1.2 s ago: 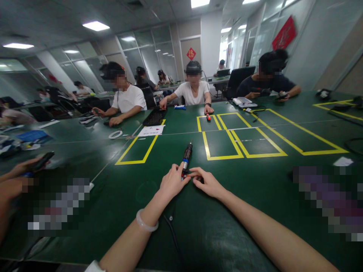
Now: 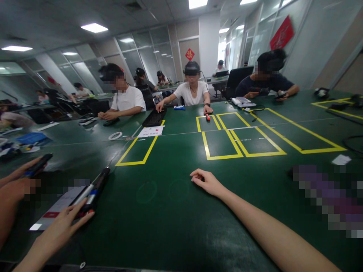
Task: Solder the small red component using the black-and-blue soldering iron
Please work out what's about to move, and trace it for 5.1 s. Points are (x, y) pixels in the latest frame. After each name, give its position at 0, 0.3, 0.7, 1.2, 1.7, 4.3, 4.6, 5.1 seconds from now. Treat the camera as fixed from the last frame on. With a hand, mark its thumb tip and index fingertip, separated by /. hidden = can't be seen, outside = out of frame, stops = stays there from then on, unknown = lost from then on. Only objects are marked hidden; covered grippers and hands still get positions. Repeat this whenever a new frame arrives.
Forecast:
black-and-blue soldering iron: hidden hidden (96, 191) (96, 191) (96, 191) (116, 186) (157, 174) (189, 160)
small red component: hidden hidden (118, 192) (191, 176) (192, 177) (190, 179) (192, 178) (199, 171)
right hand: (194, 180)/(190, 177) (194, 180)/(191, 178) (193, 180)/(191, 180) (193, 178)/(192, 174) (193, 177)/(193, 176) (193, 181)/(191, 179) (194, 179)/(193, 178) (201, 173)/(200, 171)

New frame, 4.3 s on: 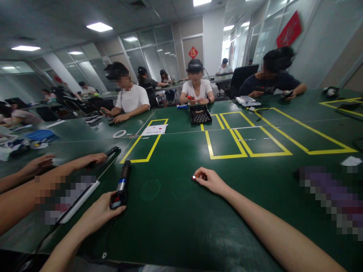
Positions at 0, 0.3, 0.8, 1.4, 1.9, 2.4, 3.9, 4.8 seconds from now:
black-and-blue soldering iron: (122, 182) (161, 172) (193, 159) (193, 159) (191, 160) (166, 173) (119, 187) (119, 187)
small red component: (194, 178) (195, 176) (202, 170) (198, 174) (192, 176) (161, 192) (198, 171) (198, 171)
left hand: (125, 203)/(120, 193) (166, 196)/(159, 183) (201, 184)/(192, 171) (200, 183)/(191, 169) (197, 177)/(191, 163) (166, 192)/(163, 175) (198, 171)/(198, 166) (198, 174)/(198, 171)
right hand: (197, 180)/(194, 178) (198, 178)/(196, 176) (205, 171)/(204, 170) (200, 176)/(199, 174) (198, 178)/(196, 174) (197, 180)/(195, 178) (200, 174)/(197, 167) (200, 175)/(199, 171)

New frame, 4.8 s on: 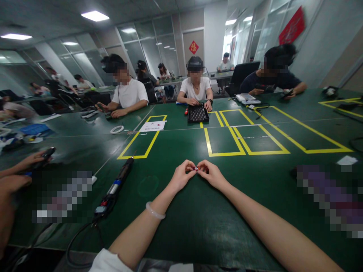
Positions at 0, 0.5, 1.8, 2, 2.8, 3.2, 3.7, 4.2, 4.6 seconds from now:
black-and-blue soldering iron: (117, 184) (117, 184) (187, 158) (188, 157) (187, 158) (166, 166) (115, 181) (111, 181) (111, 181)
small red component: (196, 168) (196, 169) (195, 171) (195, 171) (188, 173) (163, 183) (109, 200) (114, 190) (188, 174)
left hand: (197, 171)/(196, 168) (144, 191)/(144, 172) (195, 182)/(186, 168) (196, 182)/(187, 167) (191, 175)/(185, 161) (166, 183)/(163, 168) (111, 200)/(108, 186) (118, 193)/(115, 191) (188, 174)/(191, 172)
right hand: (198, 172)/(197, 168) (198, 173)/(197, 169) (198, 174)/(197, 171) (197, 174)/(196, 172) (195, 176)/(191, 168) (197, 172)/(195, 171) (196, 174)/(193, 174) (196, 174)/(193, 174) (197, 173)/(194, 171)

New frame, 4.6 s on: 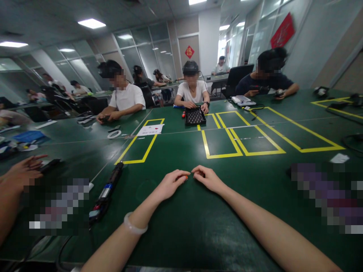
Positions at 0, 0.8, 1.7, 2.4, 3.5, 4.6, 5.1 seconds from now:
black-and-blue soldering iron: (108, 187) (108, 187) (108, 187) (108, 187) (108, 187) (128, 179) (174, 162)
small red component: (187, 178) (194, 173) (194, 174) (193, 173) (193, 174) (191, 176) (193, 172)
left hand: (186, 178)/(189, 175) (195, 174)/(194, 174) (195, 178)/(193, 173) (194, 174)/(193, 173) (175, 176)/(176, 165) (128, 203)/(125, 187) (179, 186)/(173, 172)

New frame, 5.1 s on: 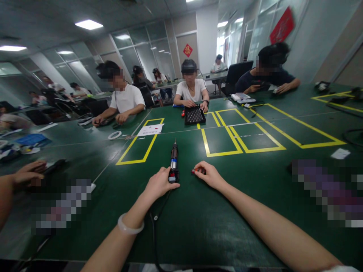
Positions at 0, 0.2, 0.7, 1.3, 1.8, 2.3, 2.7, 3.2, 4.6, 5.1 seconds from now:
black-and-blue soldering iron: (174, 161) (185, 158) (190, 157) (188, 158) (159, 171) (114, 188) stops
small red component: (193, 171) (194, 171) (196, 171) (188, 173) (157, 189) (111, 207) (114, 209) (113, 203) (195, 170) (195, 171)
left hand: (180, 184)/(174, 171) (193, 180)/(185, 167) (196, 180)/(189, 165) (191, 175)/(186, 165) (158, 190)/(155, 178) (110, 208)/(109, 195) (113, 213)/(111, 208) (114, 209)/(114, 204) (196, 172)/(195, 170) (196, 173)/(194, 170)

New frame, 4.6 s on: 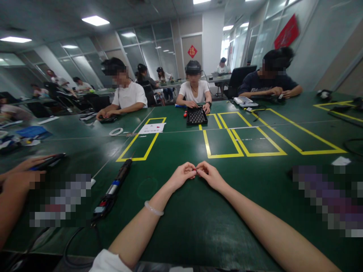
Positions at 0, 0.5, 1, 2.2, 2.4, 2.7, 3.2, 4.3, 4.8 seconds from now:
black-and-blue soldering iron: (115, 184) (115, 184) (115, 184) (119, 183) (130, 179) (159, 171) (189, 159) (186, 160) (161, 170)
small red component: (196, 170) (196, 171) (195, 172) (193, 175) (192, 175) (194, 174) (197, 172) (186, 175) (156, 188)
left hand: (197, 172)/(196, 170) (197, 173)/(195, 171) (196, 176)/(194, 172) (116, 210)/(115, 192) (130, 204)/(126, 187) (160, 197)/(156, 180) (195, 183)/(187, 170) (188, 176)/(181, 169) (160, 188)/(154, 179)
right hand: (197, 171)/(197, 170) (197, 172)/(197, 170) (197, 175)/(195, 173) (196, 177)/(194, 175) (196, 177)/(194, 175) (197, 176)/(195, 174) (198, 174)/(197, 172) (198, 179)/(191, 173) (197, 177)/(193, 174)

